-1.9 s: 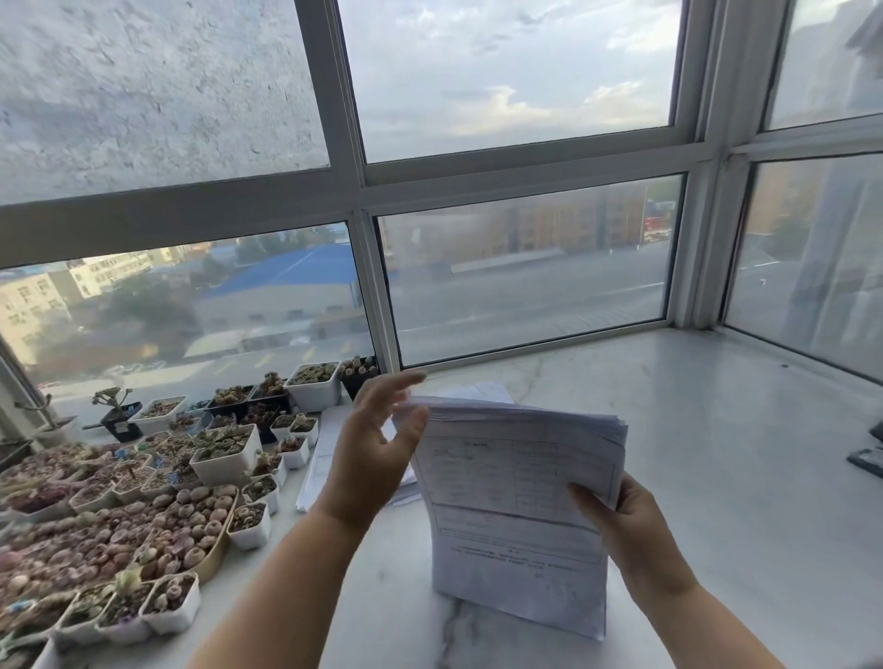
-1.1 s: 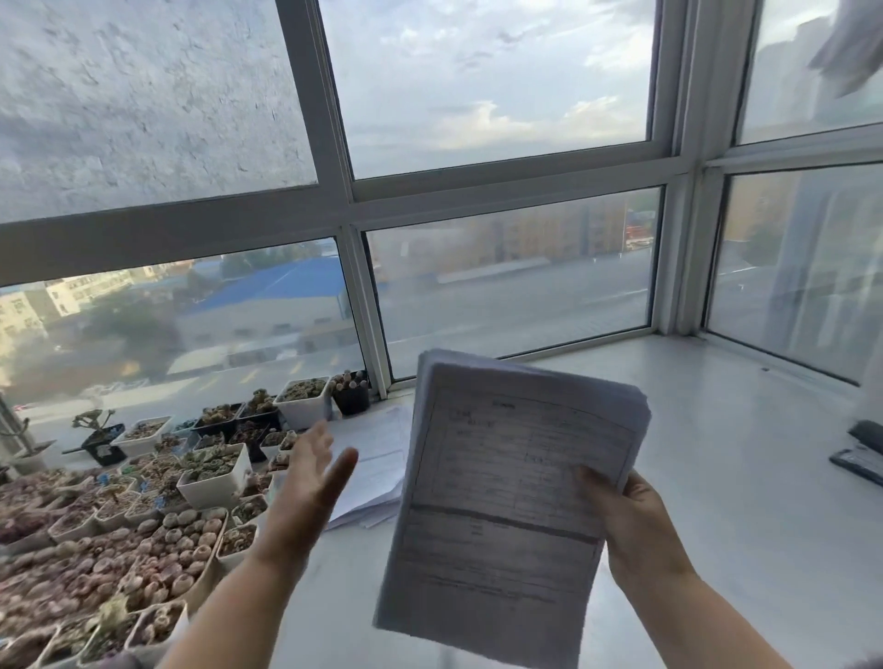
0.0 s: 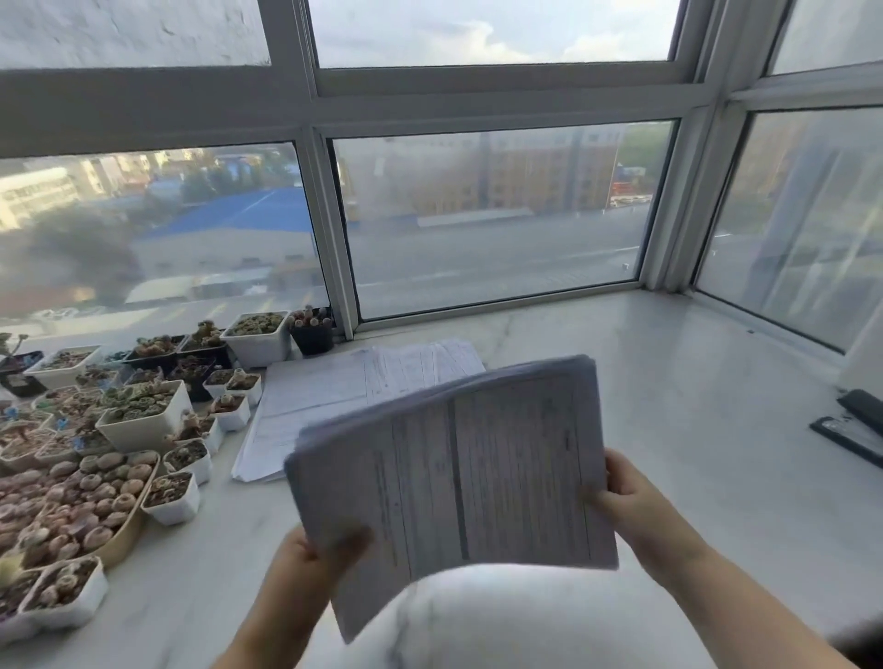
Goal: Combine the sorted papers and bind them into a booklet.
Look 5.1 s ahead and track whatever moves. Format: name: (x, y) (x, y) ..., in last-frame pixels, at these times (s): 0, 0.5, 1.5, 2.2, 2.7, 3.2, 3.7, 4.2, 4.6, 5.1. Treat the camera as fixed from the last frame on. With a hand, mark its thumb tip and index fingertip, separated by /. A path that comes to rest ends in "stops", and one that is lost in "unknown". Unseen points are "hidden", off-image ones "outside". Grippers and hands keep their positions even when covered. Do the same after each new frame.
stack of printed paper forms: (455, 480) (448, 510) (448, 511) (449, 507) (458, 507) (454, 509) (517, 549) (607, 526) (613, 520) (566, 528)
black stapler: (853, 428) (853, 428) (853, 428) (853, 428) (853, 428) (853, 428) (853, 428) (853, 428) outside (750, 466)
left hand: (375, 539)/(368, 521) (361, 512)/(337, 483) (333, 518)/(323, 485) (334, 527)/(331, 490) (334, 506)/(327, 472) (345, 529)/(340, 489) (412, 554)/(417, 533) (532, 542)/(543, 540) (540, 533)/(561, 527) (496, 560)/(508, 546)
right hand: (577, 493)/(567, 461) (545, 515)/(553, 481) (557, 498)/(554, 475) (552, 500)/(559, 469) (563, 485)/(577, 449) (567, 500)/(561, 476) (626, 531)/(623, 520) (747, 510)/(745, 500) (875, 435)/outside (746, 483)/(737, 456)

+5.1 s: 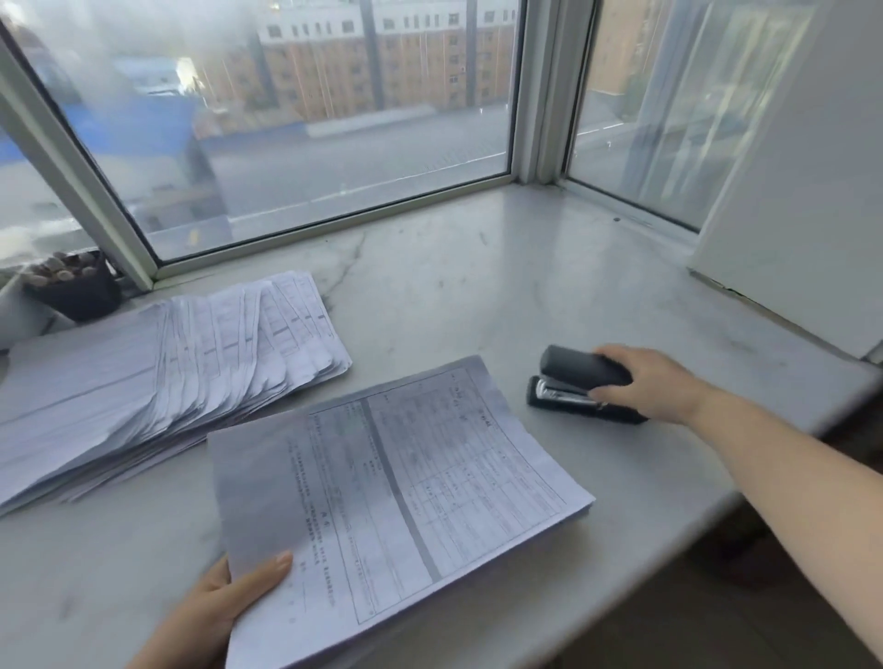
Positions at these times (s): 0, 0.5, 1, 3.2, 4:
stack of printed paper forms: (386, 499) (248, 645) (123, 583) (301, 620) (316, 614)
black stapler: (586, 383) (497, 475) stops
left hand: (290, 568)/(305, 545) outside outside outside/(193, 644) outside/(210, 640)
right hand: (590, 396)/(584, 366) (508, 447)/(507, 441) (348, 541)/(332, 494) (460, 508)/(460, 518) (461, 487)/(480, 495)

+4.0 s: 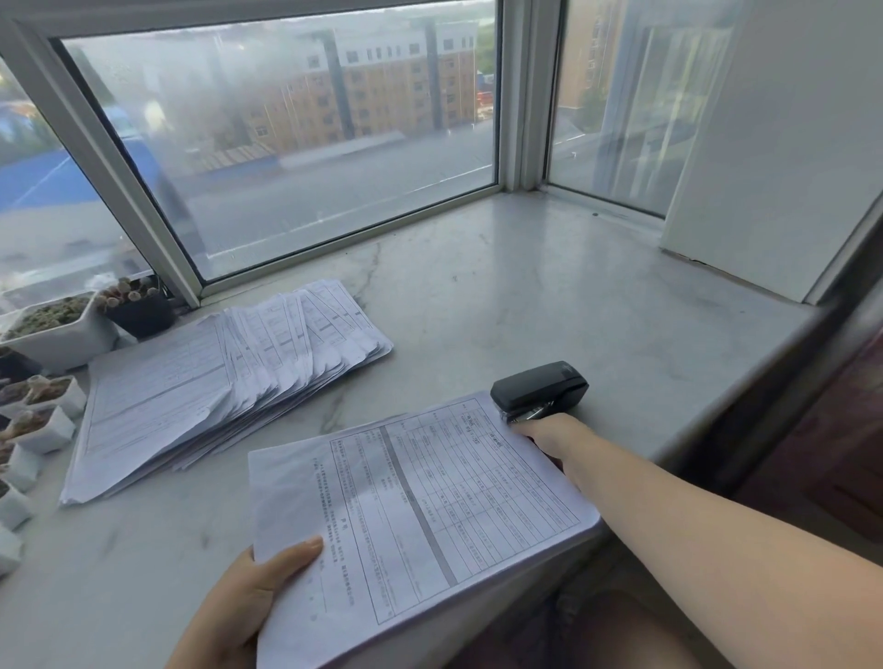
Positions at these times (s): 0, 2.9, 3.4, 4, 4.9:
stack of printed paper forms: (411, 516) hidden (388, 493) (575, 364) (549, 372)
stack of printed paper forms: (223, 382) (223, 382) (223, 382) (223, 382) (242, 379)
black stapler: (539, 392) (539, 392) (530, 396) (663, 311) hidden

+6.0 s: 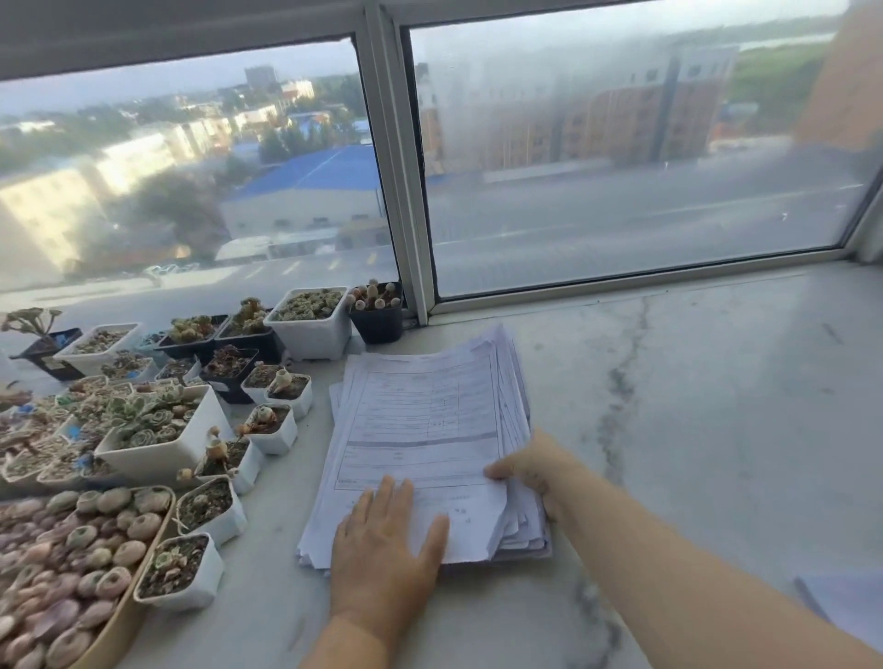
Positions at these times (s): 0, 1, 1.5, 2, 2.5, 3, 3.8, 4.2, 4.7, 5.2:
stack of printed paper forms: (425, 448) (589, 558) outside outside outside outside outside outside outside outside
left hand: (434, 508)/(394, 462) outside/(417, 604) outside/(459, 563) outside outside outside/(270, 663) outside outside outside outside
right hand: (481, 479)/(491, 454) outside/(818, 534) outside outside outside outside outside outside unknown

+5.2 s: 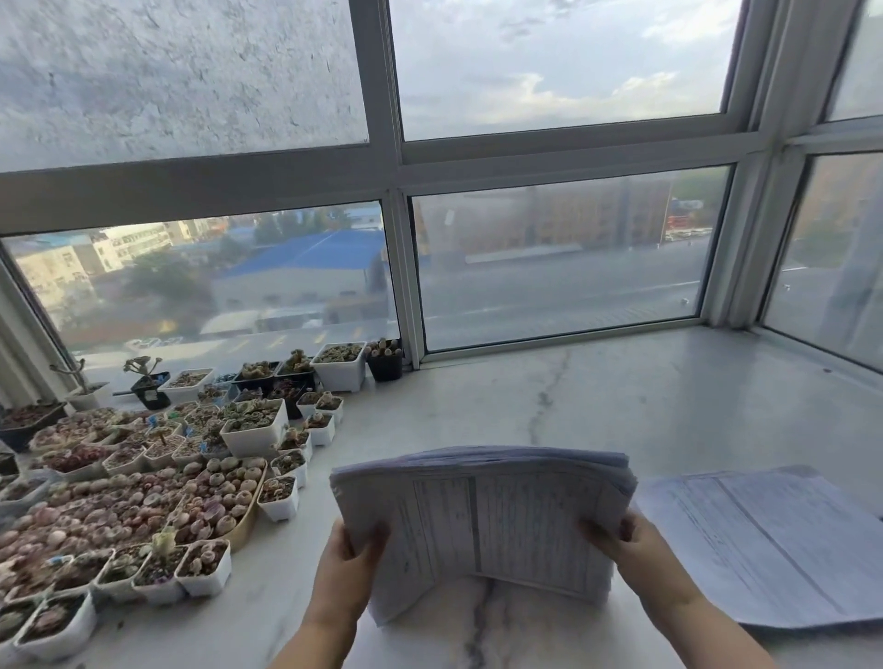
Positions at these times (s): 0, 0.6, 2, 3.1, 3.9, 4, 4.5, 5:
stack of printed paper forms: (483, 524) (471, 510) (482, 510) (493, 499) (499, 517) (495, 518) (477, 515) (474, 527)
left hand: (392, 526)/(378, 510) (362, 511)/(361, 493) (498, 496)/(477, 409) (568, 500)/(570, 456) (397, 472)/(383, 464) (394, 483)/(393, 465) (395, 527)/(392, 511) (396, 541)/(393, 510)
right hand: (581, 531)/(580, 516) (572, 506)/(565, 493) (556, 535)/(543, 497) (554, 518)/(539, 501) (577, 534)/(568, 519) (576, 528)/(571, 511) (577, 467)/(578, 456) (617, 431)/(599, 453)

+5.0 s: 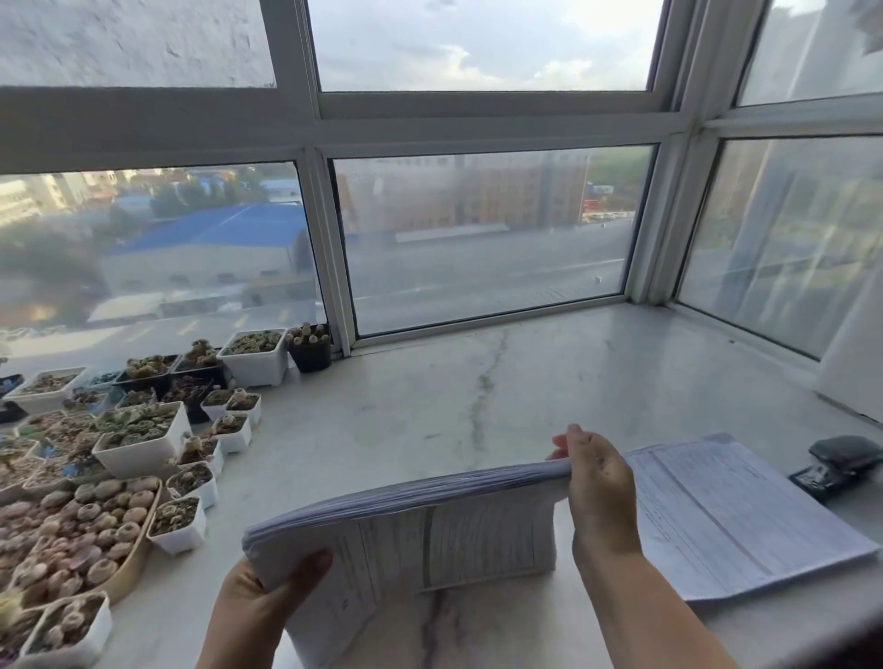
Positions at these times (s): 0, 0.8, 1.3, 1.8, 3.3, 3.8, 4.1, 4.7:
stack of printed paper forms: (421, 545) (411, 516) (403, 472) (401, 486) (412, 511) (418, 511) (412, 462) (423, 484)
left hand: (326, 576)/(322, 533) (309, 525)/(308, 514) (294, 503)/(299, 496) (278, 510)/(273, 489) (358, 599)/(365, 584) (369, 573)/(365, 543) (368, 515)/(356, 513) (367, 496)/(358, 499)
right hand: (571, 420)/(553, 445) (508, 468)/(509, 449) (506, 455)/(503, 453) (506, 480)/(501, 463) (512, 527)/(482, 530) (472, 526)/(455, 505) (460, 487)/(453, 480) (457, 505)/(454, 492)

